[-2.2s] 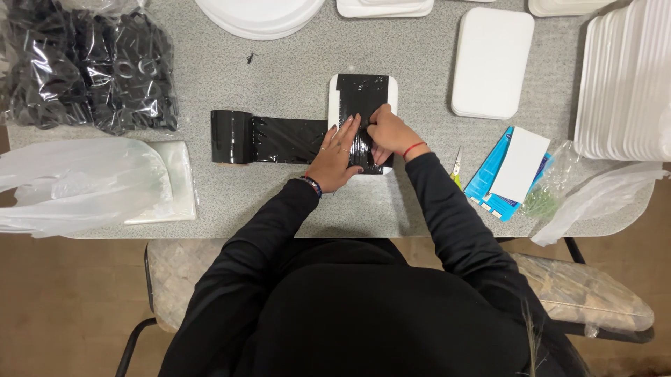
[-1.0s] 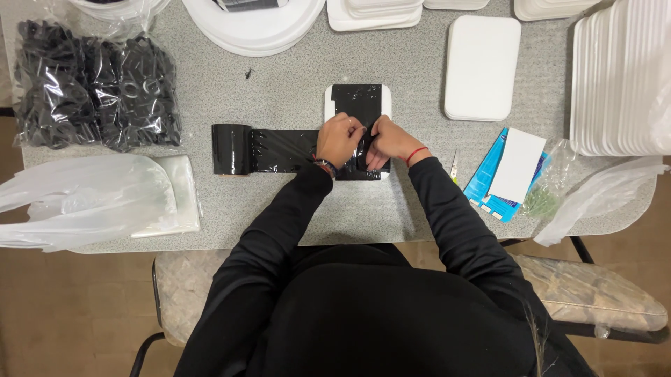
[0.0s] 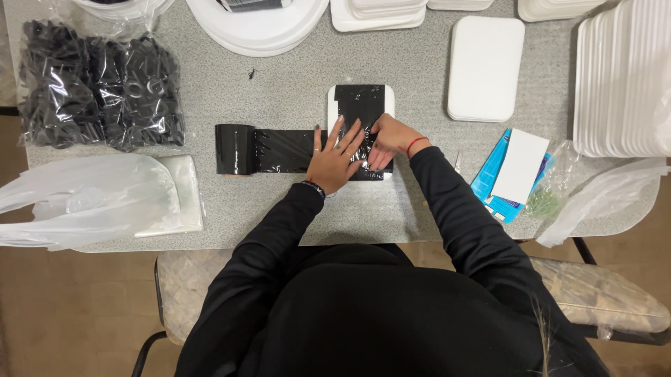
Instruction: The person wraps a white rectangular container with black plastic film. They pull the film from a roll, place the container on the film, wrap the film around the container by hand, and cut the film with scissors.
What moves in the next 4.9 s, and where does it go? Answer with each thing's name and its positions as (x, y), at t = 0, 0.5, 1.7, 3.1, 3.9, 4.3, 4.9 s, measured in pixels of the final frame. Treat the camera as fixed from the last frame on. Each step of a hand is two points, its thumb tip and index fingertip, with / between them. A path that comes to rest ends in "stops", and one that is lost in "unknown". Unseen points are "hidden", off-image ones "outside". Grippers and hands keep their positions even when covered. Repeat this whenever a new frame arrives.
roll of black plastic film: (235, 149) (235, 149) (235, 149) (238, 147) (235, 147) (254, 147) (291, 143)
left hand: (360, 162)/(362, 132) (357, 169)/(354, 127) (360, 163)/(350, 122) (253, 139)/(194, 119) (224, 137)/(238, 140) (223, 139)/(254, 129) (253, 142)/(301, 119)
right hand: (377, 139)/(374, 136) (357, 179)/(390, 135) (354, 184)/(352, 143) (372, 152)/(397, 145) (368, 159)/(399, 146) stops

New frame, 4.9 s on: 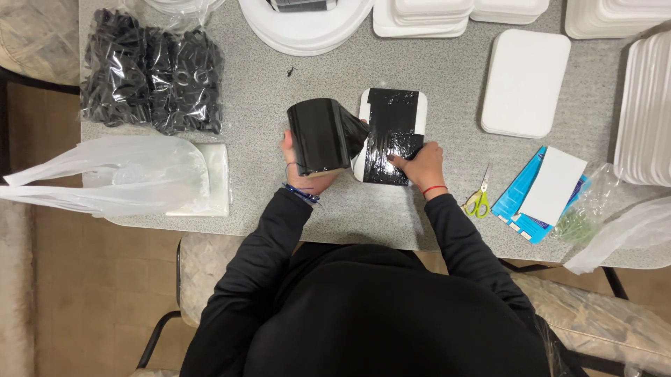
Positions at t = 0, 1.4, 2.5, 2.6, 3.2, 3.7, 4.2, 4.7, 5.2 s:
roll of black plastic film: (318, 136) (243, 132) (270, 133) (268, 132) (284, 138) (297, 139) (323, 137) (380, 140) (391, 142)
left hand: (282, 130)/(330, 114) (240, 120)/(246, 125) (280, 128)/(278, 122) (268, 123)/(272, 118) (292, 135)/(290, 129) (292, 132)/(299, 133) (325, 130)/(329, 131) (385, 133)/(385, 138) (398, 134)/(395, 138)
right hand: (391, 159)/(425, 149) (385, 172)/(394, 138) (382, 173)/(393, 137) (383, 172)/(393, 137) (383, 174)/(393, 138) (394, 168)/(393, 139) (393, 177)/(391, 139) (395, 174)/(394, 143) (393, 175)/(398, 135)

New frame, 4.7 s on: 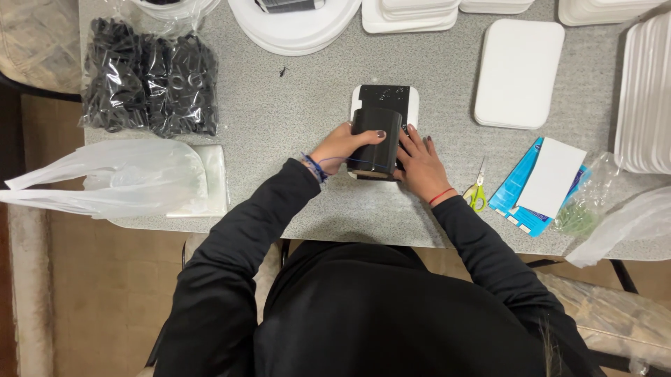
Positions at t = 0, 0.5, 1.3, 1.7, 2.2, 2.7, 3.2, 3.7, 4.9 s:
white rectangular container partly wrapped in black film: (385, 128) (385, 128) (385, 128) (385, 128) (384, 131) (370, 144) (374, 167) (387, 196) (400, 189)
roll of black plastic film: (374, 141) (385, 143) (394, 142) (409, 147) (417, 149) (430, 148) (451, 137) (466, 118) (412, 126)
left hand: (379, 134)/(381, 139) (393, 135)/(391, 139) (404, 135)/(399, 135) (384, 120)/(394, 136) (386, 104)/(384, 73) (365, 124)/(364, 110) (353, 156)/(350, 123) (354, 189)/(352, 146) (356, 196)/(343, 146)
right hand: (394, 174)/(391, 144) (392, 175)/(395, 135) (388, 175)/(415, 130) (409, 156)/(424, 132) (416, 158)/(429, 138) (423, 169)/(424, 153) (455, 136)/(458, 110) (465, 112)/(477, 85) (412, 137)/(408, 117)

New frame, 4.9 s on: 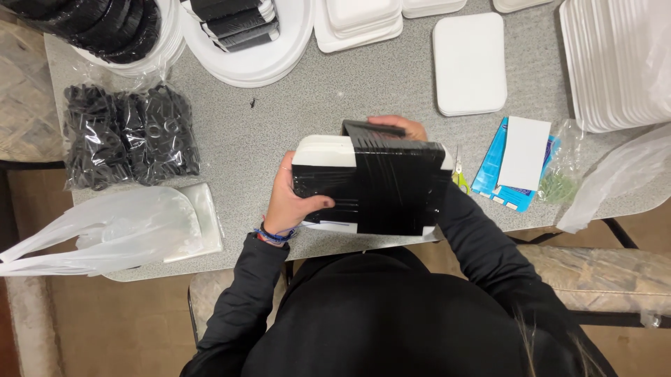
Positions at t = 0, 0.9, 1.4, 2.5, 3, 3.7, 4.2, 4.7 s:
white rectangular container partly wrapped in black film: (372, 185) (356, 157) (348, 120) (331, 83) (362, 119) (369, 163) (369, 167) (373, 160)
roll of black plastic film: (374, 129) (361, 176) (356, 193) (366, 218) (372, 204) (376, 213) (380, 225) (384, 225)
left hand: (334, 200)/(315, 157) (288, 160)/(284, 131) (275, 128)/(271, 103) (282, 94)/(264, 67) (317, 144)/(299, 115) (294, 215)/(305, 171) (303, 211)/(286, 162) (309, 204)/(317, 170)
right hand: (376, 139)/(369, 122) (367, 160)/(363, 139) (360, 177)/(355, 169) (366, 204)/(360, 194) (373, 190)/(364, 176) (382, 185)/(373, 155) (421, 142)/(398, 129) (387, 179)/(387, 140)

